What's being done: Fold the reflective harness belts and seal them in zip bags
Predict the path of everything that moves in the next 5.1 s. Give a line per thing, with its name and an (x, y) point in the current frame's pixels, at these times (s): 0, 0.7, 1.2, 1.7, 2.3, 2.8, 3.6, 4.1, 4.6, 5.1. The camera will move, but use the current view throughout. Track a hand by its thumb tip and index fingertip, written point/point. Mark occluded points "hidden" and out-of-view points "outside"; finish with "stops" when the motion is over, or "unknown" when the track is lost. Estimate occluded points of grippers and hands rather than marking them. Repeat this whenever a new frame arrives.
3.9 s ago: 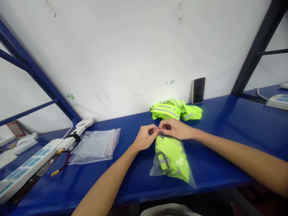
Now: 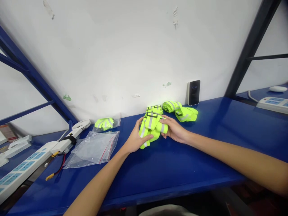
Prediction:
neon yellow reflective harness belt: (151, 128) (150, 152) (153, 155) (165, 159) (167, 159) (166, 159) (165, 162) (165, 161) (163, 163) (161, 164)
left hand: (153, 135)/(144, 117) (146, 125)/(146, 127) unknown
right hand: (158, 121)/(156, 117) (158, 136)/(151, 120) (156, 127)/(153, 129) (158, 121)/(156, 121) (162, 115)/(163, 122) (160, 128)/(153, 125) (157, 124)/(155, 118) (157, 126)/(154, 119) (158, 127)/(154, 119) (157, 129)/(152, 121)

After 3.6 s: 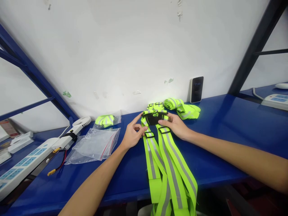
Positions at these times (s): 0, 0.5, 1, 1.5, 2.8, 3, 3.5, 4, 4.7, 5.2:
left hand: (148, 127)/(142, 113) (150, 130)/(147, 121) (152, 127)/(152, 128) (149, 124)/(149, 126) (149, 125)/(151, 129) (151, 124)/(152, 126) (151, 123)/(152, 122) (153, 126)/(150, 119) (151, 127)/(149, 123) (152, 126)/(150, 119)
right hand: (158, 121)/(156, 115) (158, 123)/(155, 116) (160, 124)/(155, 116) (158, 126)/(153, 118) (158, 125)/(157, 120) (160, 122)/(156, 122) (159, 126)/(159, 120) (155, 128)/(154, 121) (157, 124)/(152, 122) (159, 124)/(155, 113)

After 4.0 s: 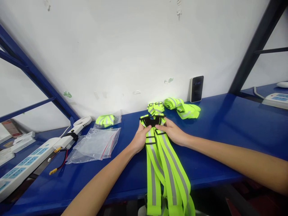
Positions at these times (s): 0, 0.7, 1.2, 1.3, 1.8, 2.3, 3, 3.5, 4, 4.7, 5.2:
neon yellow reflective harness belt: (164, 159) (162, 161) (161, 157) (161, 157) (163, 156) (162, 156) (162, 155) (164, 154) (162, 155) (160, 150) (159, 151)
left hand: (153, 125)/(150, 119) (151, 127)/(149, 123) (152, 125)/(150, 119) (154, 127)/(152, 120) (157, 130)/(156, 124) (156, 127)/(153, 121) (151, 125)/(153, 123) (147, 124)/(152, 121) (153, 126)/(145, 114) (152, 127)/(149, 121) (156, 131)/(151, 120)
right hand: (155, 128)/(154, 121) (157, 124)/(152, 121) (159, 124)/(155, 113) (159, 124)/(156, 113) (159, 125)/(157, 112) (158, 125)/(156, 112) (159, 125)/(156, 114) (161, 122)/(157, 113) (161, 122)/(158, 116) (159, 128)/(155, 116) (154, 132)/(156, 116)

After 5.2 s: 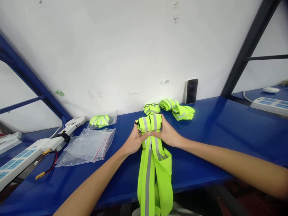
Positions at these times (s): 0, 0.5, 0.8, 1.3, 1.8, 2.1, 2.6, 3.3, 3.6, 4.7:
neon yellow reflective harness belt: (154, 153) (154, 154) (151, 154) (153, 155) (145, 157) (151, 154) (155, 149) (155, 143) (150, 136) (148, 136)
left hand: (151, 132)/(146, 122) (144, 122)/(147, 121) (143, 123)/(145, 121) (149, 131)/(146, 122) (145, 132)/(144, 125) (146, 133)/(143, 123) (151, 133)/(142, 117) (150, 130)/(142, 117) (144, 125)/(136, 115) (144, 125)/(137, 117)
right hand: (150, 133)/(152, 118) (150, 132)/(152, 115) (151, 133)/(150, 118) (152, 133)/(151, 114) (152, 122)/(147, 123) (152, 125)/(149, 116) (155, 125)/(152, 118) (156, 131)/(152, 115) (154, 123)/(149, 123) (150, 132)/(149, 125)

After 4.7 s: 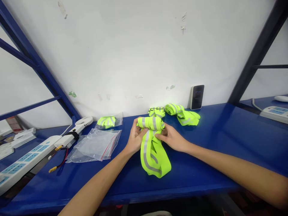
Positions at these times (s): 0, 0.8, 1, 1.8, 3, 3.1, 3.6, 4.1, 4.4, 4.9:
neon yellow reflective harness belt: (153, 139) (153, 141) (154, 138) (154, 136) (153, 134) (153, 135) (152, 133) (158, 131) (159, 130) (159, 134)
left hand: (150, 128)/(143, 120) (146, 131)/(147, 130) (150, 131)/(146, 125) (152, 133)/(148, 121) (150, 139)/(148, 122) (150, 139)/(148, 123) (150, 139)/(147, 128) (148, 132)/(149, 120) (152, 129)/(152, 126) (155, 133)/(155, 134)
right hand: (155, 135)/(154, 128) (158, 133)/(154, 123) (158, 133)/(156, 120) (157, 135)/(153, 126) (157, 137)/(152, 129) (158, 136)/(153, 123) (155, 140)/(151, 128) (158, 127)/(160, 127) (160, 124)/(160, 126) (159, 126)/(159, 126)

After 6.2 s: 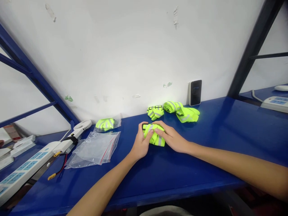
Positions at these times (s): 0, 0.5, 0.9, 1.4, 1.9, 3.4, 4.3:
neon yellow reflective harness belt: (154, 134) (158, 134) (158, 133) (157, 132) (159, 129) (161, 136) (161, 136)
clear zip bag with red seal: (95, 148) (95, 148) (101, 149) (117, 134) (132, 142) (132, 144) (138, 145)
left hand: (152, 130)/(149, 124) (149, 130)/(148, 119) (115, 135)/(108, 138) (124, 127)/(124, 130) (147, 132)/(147, 135) (156, 150)/(157, 130) (162, 158)/(160, 125)
right hand: (156, 129)/(151, 124) (157, 126)/(152, 125) (159, 125)/(154, 123) (160, 125)/(156, 121) (162, 121)/(158, 116) (159, 127)/(156, 129) (160, 126)/(156, 129)

